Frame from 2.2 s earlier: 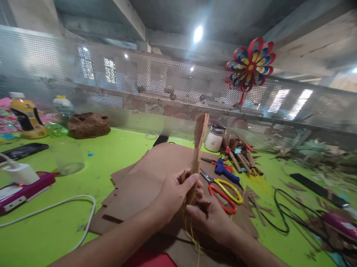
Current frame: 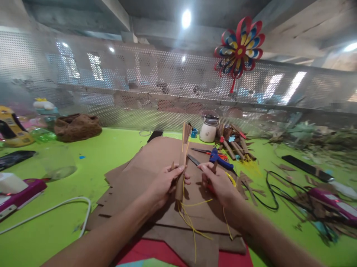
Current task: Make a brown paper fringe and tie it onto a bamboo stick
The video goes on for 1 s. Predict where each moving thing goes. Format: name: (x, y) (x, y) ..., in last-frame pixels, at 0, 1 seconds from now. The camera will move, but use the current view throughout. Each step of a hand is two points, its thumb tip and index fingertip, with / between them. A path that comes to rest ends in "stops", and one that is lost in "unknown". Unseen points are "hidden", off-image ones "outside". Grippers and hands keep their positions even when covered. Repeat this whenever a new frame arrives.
brown paper fringe bundle: (182, 167) (192, 169)
yellow string: (191, 214) (195, 226)
left hand: (186, 168)/(187, 169) (195, 175)/(197, 178)
right hand: (201, 166)/(198, 171) (201, 166)/(194, 179)

